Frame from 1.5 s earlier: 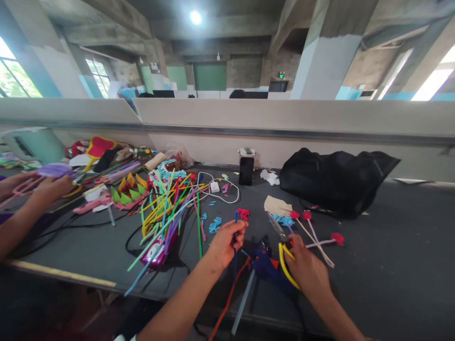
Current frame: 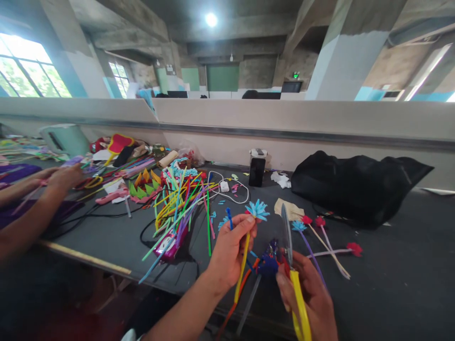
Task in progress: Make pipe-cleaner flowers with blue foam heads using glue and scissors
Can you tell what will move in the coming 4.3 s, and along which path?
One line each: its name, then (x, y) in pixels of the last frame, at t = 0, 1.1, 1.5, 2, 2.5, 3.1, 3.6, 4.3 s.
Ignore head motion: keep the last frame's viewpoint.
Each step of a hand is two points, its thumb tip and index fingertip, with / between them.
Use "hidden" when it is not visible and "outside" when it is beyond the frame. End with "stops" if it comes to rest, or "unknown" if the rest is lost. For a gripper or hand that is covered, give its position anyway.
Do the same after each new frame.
scissors with red and yellow handles: (292, 270) (303, 287) (305, 288) (308, 285) (310, 285) stops
blue foam flower with yellow stem: (252, 225) (262, 227) (263, 228) (264, 231) (264, 231) (256, 223) (261, 229) (262, 231)
left hand: (255, 219)/(256, 227) (262, 225)/(260, 234) (263, 226)/(260, 236) (267, 227)/(262, 236) (266, 227)/(264, 235) (257, 223)/(255, 228) (263, 228)/(260, 232) (264, 230)/(260, 235)
right hand: (278, 276)/(284, 255) (294, 298)/(297, 271) (294, 301)/(296, 273) (300, 300)/(297, 276) (317, 307)/(292, 285) (320, 314)/(297, 282) (317, 315)/(295, 282) (315, 312)/(295, 281)

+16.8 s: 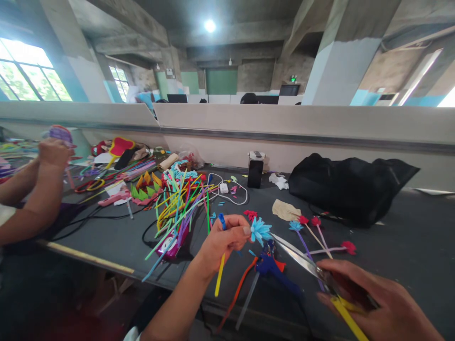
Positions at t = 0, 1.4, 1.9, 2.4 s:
scissors with red and yellow handles: (327, 280) (342, 271) (342, 271) hidden
blue foam flower with yellow stem: (252, 233) (255, 240) stops
dark blue pipe cleaner: (223, 224) (236, 222) stops
right hand: (324, 297)/(319, 275) (372, 286)/(340, 261) (369, 285)/(338, 261) unknown

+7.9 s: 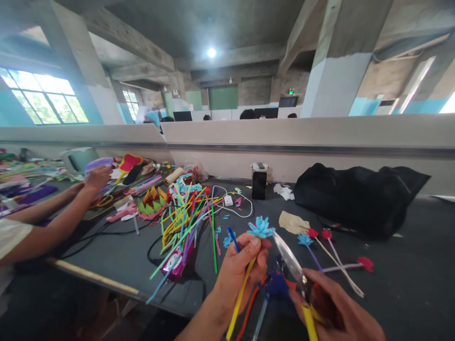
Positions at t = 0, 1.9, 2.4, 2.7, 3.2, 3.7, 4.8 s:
scissors with red and yellow handles: (305, 289) (294, 295) (309, 297) (319, 299) (336, 301) (347, 296) (352, 292)
blue foam flower with yellow stem: (257, 243) (262, 243) (263, 245) (266, 246) (262, 245) (262, 254) (264, 263)
dark blue pipe cleaner: (235, 242) (239, 254) (241, 255) (243, 256) (238, 241) stops
left hand: (261, 239)/(266, 248) (266, 249)/(265, 251) (267, 247)/(265, 256) (270, 249)/(273, 257) (262, 245)/(263, 256) (260, 254)/(253, 262) (260, 261)/(250, 267)
right hand: (300, 293)/(307, 276) (284, 300)/(292, 281) unknown

